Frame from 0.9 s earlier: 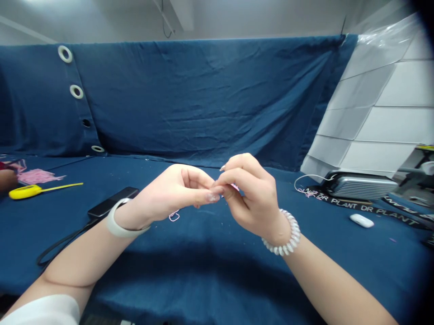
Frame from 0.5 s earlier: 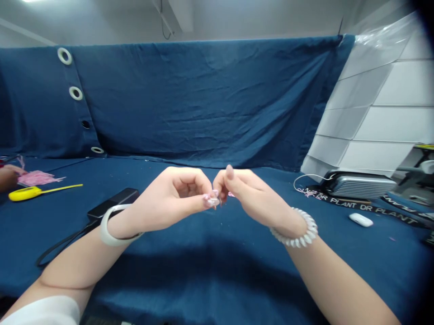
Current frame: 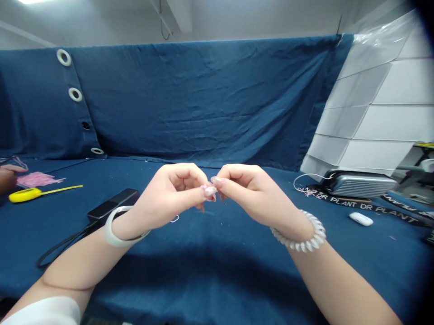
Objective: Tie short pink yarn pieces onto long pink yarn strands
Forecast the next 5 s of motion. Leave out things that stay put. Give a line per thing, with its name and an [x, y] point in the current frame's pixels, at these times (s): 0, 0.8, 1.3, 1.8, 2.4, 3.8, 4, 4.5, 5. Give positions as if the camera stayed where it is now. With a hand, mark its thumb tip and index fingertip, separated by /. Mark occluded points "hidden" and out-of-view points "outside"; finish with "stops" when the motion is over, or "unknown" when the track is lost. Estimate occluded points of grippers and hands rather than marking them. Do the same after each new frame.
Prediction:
small knotted pink yarn piece: [213, 188] [205, 182] [210, 186] [211, 188] [212, 187] [213, 184] [205, 208] [207, 219] [206, 223]
left hand: [215, 193]/[209, 195] [210, 175]/[203, 183] [215, 190]/[205, 191] [217, 195]/[208, 194] [216, 192]/[210, 192] [205, 177]/[201, 175] [204, 207]/[200, 208] [206, 217]/[204, 218] [210, 221]/[203, 223]
right hand: [215, 181]/[220, 198] [215, 194]/[210, 198] [216, 191]/[208, 192] [218, 195]/[206, 200] [221, 189]/[212, 198] [218, 186]/[212, 189] [211, 211]/[205, 213] [210, 217]/[209, 222] [209, 222]/[204, 225]

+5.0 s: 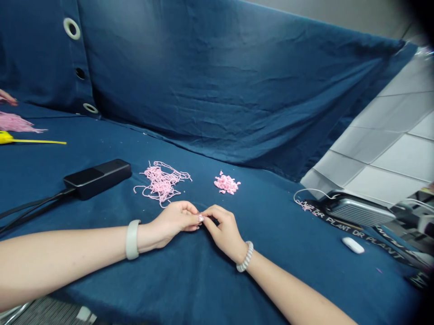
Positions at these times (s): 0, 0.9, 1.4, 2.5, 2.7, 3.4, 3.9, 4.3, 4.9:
small knotted pink yarn piece: [201, 218] [203, 213] [204, 213] [204, 214] [206, 214] [234, 172] hidden hidden hidden
long pink yarn strand: hidden hidden hidden hidden hidden hidden hidden [183, 185] [211, 158]
left hand: [207, 218]/[198, 217] [206, 212]/[204, 218] [205, 213]/[202, 219] [205, 212]/[200, 219] [205, 212]/[200, 219] [199, 209]/[200, 211] [207, 246]/[211, 253] [200, 247]/[211, 249] [190, 234]/[212, 223]
right hand: [204, 217]/[199, 220] [206, 213]/[200, 213] [207, 212]/[200, 214] [209, 209]/[209, 224] [214, 205]/[212, 221] [236, 174]/[234, 181] [188, 196]/[187, 191] [185, 182]/[187, 187] [214, 149]/[215, 156]

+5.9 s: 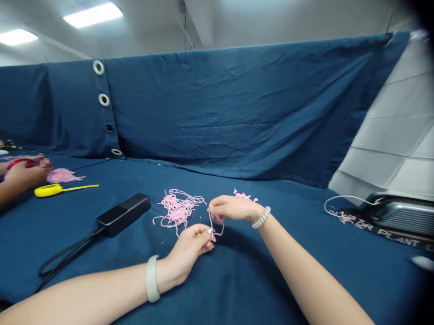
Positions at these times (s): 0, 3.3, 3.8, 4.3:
long pink yarn strand: [214, 229] hidden [214, 231] [206, 235]

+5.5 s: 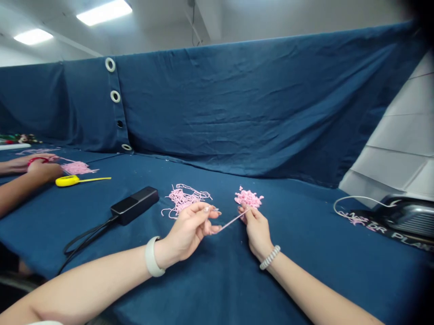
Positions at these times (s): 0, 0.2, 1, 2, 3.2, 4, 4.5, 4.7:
long pink yarn strand: [231, 222] [230, 228] [227, 238] hidden [226, 246] [213, 242] [228, 234] [236, 230]
left hand: [212, 207]/[213, 209] [220, 217]/[221, 212] [223, 224]/[221, 231] [197, 233]/[195, 173] [227, 227]/[229, 223] [216, 209]/[220, 213] [230, 226]/[228, 233] [233, 233]/[231, 241]
right hand: [244, 206]/[239, 205] [249, 203]/[244, 206] [242, 206]/[239, 206] [279, 254]/[317, 202] [232, 225]/[234, 243] [213, 252]/[217, 262] [240, 218]/[240, 226] [246, 212]/[247, 224]

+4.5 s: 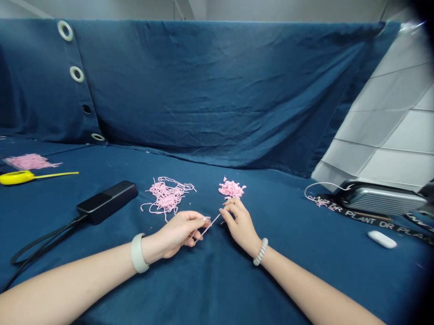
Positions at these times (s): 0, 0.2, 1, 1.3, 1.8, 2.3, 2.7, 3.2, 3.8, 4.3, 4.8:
long pink yarn strand: [211, 225] [218, 220] [209, 232] [203, 244] [202, 246] [204, 245] [216, 229] [211, 238] [209, 236] [201, 241] [201, 241]
left hand: [212, 217]/[210, 224] [215, 223]/[213, 232] [208, 213]/[208, 219] [203, 207]/[205, 211] [205, 211]/[207, 213] [204, 211]/[205, 214] [204, 211]/[207, 216] [207, 213]/[207, 218] [209, 217]/[207, 218] [210, 218]/[213, 219] [210, 219]/[213, 219]
right hand: [222, 208]/[223, 216] [229, 202]/[230, 213] [237, 189]/[241, 208] [212, 214]/[209, 218] [220, 211]/[216, 207] [220, 211]/[220, 213] [234, 198]/[237, 205] [217, 218]/[216, 223] [218, 209]/[218, 215] [210, 218]/[211, 227] [204, 220]/[212, 232]

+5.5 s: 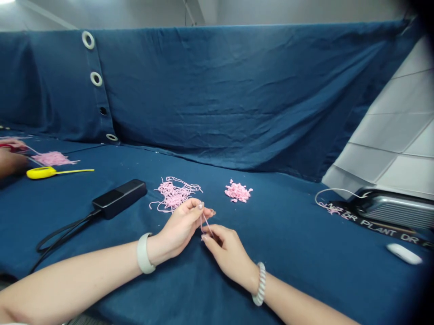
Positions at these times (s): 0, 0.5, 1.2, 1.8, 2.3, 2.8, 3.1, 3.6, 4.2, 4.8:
long pink yarn strand: [206, 225] [208, 237] [213, 247] [216, 246] [215, 246] [217, 244] [216, 245] [216, 245] [216, 245] [227, 226]
left hand: [207, 205]/[201, 210] [212, 213]/[207, 217] [217, 224]/[209, 223] [222, 230]/[209, 222] [221, 227]/[214, 233] [219, 229]/[215, 235] [218, 225]/[213, 232] [218, 228]/[213, 233] [218, 228]/[214, 233] [222, 233]/[221, 245]
right hand: [205, 237]/[200, 239] [211, 237]/[213, 243] [218, 223]/[211, 217] [213, 230]/[206, 225] [218, 222]/[218, 234] [225, 213]/[221, 222] [220, 217]/[222, 225] [219, 220]/[221, 231] [216, 224]/[211, 221] [235, 205]/[234, 217]

